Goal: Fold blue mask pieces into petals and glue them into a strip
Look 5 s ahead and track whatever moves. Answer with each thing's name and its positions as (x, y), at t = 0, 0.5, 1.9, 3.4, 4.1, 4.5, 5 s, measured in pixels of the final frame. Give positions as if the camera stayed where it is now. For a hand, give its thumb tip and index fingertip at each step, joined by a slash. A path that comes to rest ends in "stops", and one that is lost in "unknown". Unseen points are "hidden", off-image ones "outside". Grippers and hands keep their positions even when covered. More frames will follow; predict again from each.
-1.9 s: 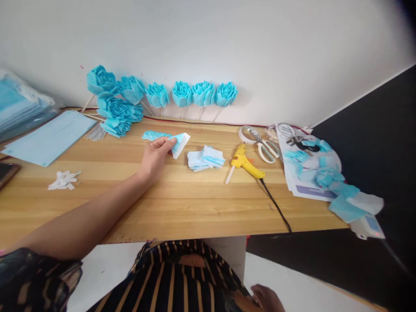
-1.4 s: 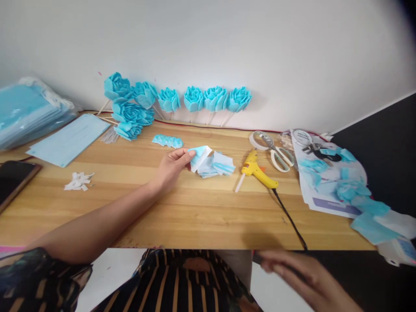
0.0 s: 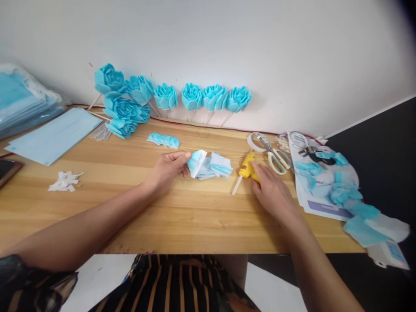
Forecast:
yellow hot glue gun: (249, 167) (267, 160) (233, 169) (234, 170) (234, 172) stops
left hand: (195, 154)/(194, 164) (198, 158)/(197, 156) (193, 156)/(194, 152) (193, 155)/(196, 151) (193, 154)/(194, 147) stops
right hand: (256, 180)/(251, 162) (258, 165)/(257, 155) (226, 174)/(217, 164) (224, 175)/(220, 161) (224, 177)/(215, 166) stops

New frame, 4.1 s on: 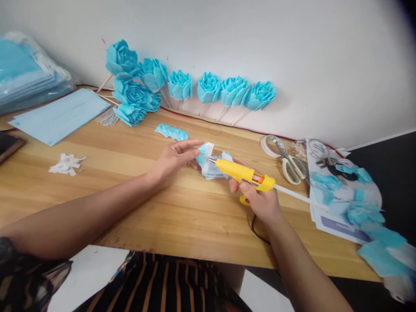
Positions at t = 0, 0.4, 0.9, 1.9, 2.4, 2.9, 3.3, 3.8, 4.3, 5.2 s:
blue and white folded mask piece: (205, 155) (204, 155) (204, 156) (203, 154) (201, 152) (204, 152) (211, 161) (213, 170) (215, 177) (209, 177)
yellow hot glue gun: (247, 176) (245, 176) (243, 176) (243, 176) (245, 177) (281, 188) (283, 191) stops
left hand: (204, 151)/(204, 144) (202, 154)/(201, 140) (202, 154)/(202, 141) (202, 157)/(203, 141) (200, 153)/(199, 139) (202, 153)/(202, 139) (209, 162)/(210, 147) (212, 167)/(214, 149) (214, 173)/(220, 155) (212, 168)/(214, 154)
right hand: (235, 180)/(226, 166) (234, 182)/(224, 167) (232, 180)/(225, 167) (231, 180)/(226, 165) (236, 182)/(236, 158) (287, 195)/(285, 174) (233, 176)/(224, 169) (231, 163)/(223, 157) (225, 166)/(221, 168) (220, 169)/(215, 172)

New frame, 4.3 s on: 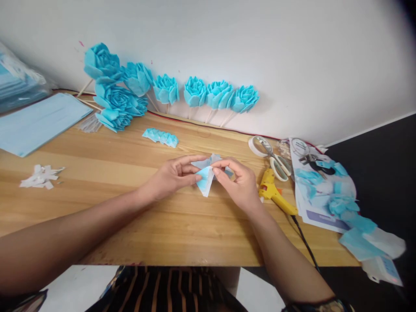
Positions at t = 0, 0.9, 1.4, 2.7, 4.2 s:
blue and white folded mask piece: (205, 180) (199, 180) (199, 180) (197, 176) (197, 170)
left hand: (204, 177)/(209, 158) (202, 171)/(203, 157) (201, 170)/(203, 157) (199, 168)/(200, 152) (199, 161)/(196, 165)
right hand: (215, 169)/(211, 171) (210, 172)/(204, 175) (209, 173)/(204, 176) (213, 173)/(207, 165) (206, 176)/(199, 177)

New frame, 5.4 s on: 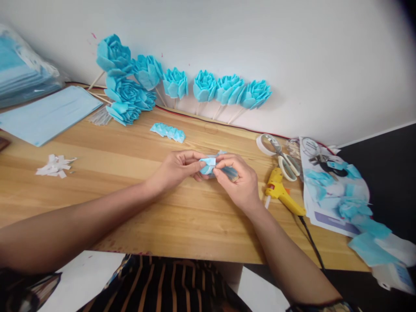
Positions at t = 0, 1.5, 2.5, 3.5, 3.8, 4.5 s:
blue and white folded mask piece: (208, 166) (210, 163) (211, 163) (210, 164) (209, 164) (218, 163)
left hand: (211, 165)/(210, 163) (210, 169)/(201, 173) (210, 170)/(202, 173) (212, 171)/(204, 175) (212, 170)/(203, 174) (219, 185)/(222, 170)
right hand: (216, 169)/(216, 171) (220, 167)/(221, 147) (220, 169)/(220, 146) (216, 171)/(213, 151) (216, 172)/(213, 151) (220, 171)/(223, 147)

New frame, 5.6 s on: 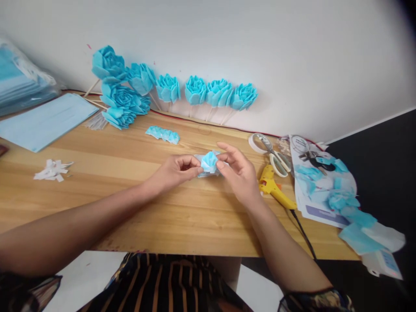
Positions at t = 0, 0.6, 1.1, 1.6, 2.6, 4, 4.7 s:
blue and white folded mask piece: (209, 162) (205, 164) (204, 163) (205, 163) (207, 165) (200, 165) (199, 167)
left hand: (206, 171)/(199, 174) (208, 175)/(203, 176) (208, 174)/(200, 175) (207, 175)/(199, 176) (206, 171)/(200, 174) (203, 160)/(195, 168) (202, 160)/(196, 169)
right hand: (216, 162)/(217, 145) (210, 165)/(212, 149) (208, 171)/(208, 146) (208, 171)/(208, 146) (208, 174)/(208, 145) (204, 176)/(202, 146) (205, 174)/(201, 148)

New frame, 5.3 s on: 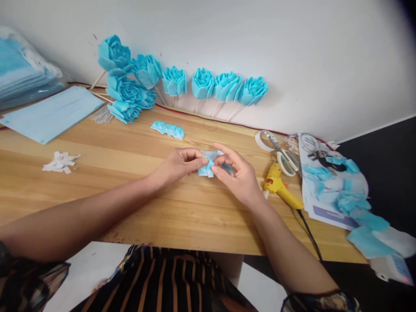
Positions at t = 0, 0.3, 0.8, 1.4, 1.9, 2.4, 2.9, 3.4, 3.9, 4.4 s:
blue and white folded mask piece: (207, 168) (212, 159) (210, 159) (214, 167) (215, 166) (215, 170) (210, 150) (214, 160) (235, 142) (201, 138)
left hand: (212, 161)/(204, 167) (215, 161)/(205, 172) (213, 170)/(205, 173) (211, 175)/(199, 178) (211, 175)/(198, 180) (211, 178)/(198, 181) (211, 161)/(200, 166) (213, 168)/(200, 174) (215, 178)/(210, 181) (178, 113)/(176, 129)
right hand: (212, 168)/(211, 145) (218, 162)/(221, 139) (217, 162)/(220, 140) (216, 163)/(218, 141) (209, 171)/(212, 142) (216, 164)/(214, 143) (221, 159)/(220, 138) (220, 161)/(218, 142) (240, 143)/(241, 131) (240, 137)/(231, 129)

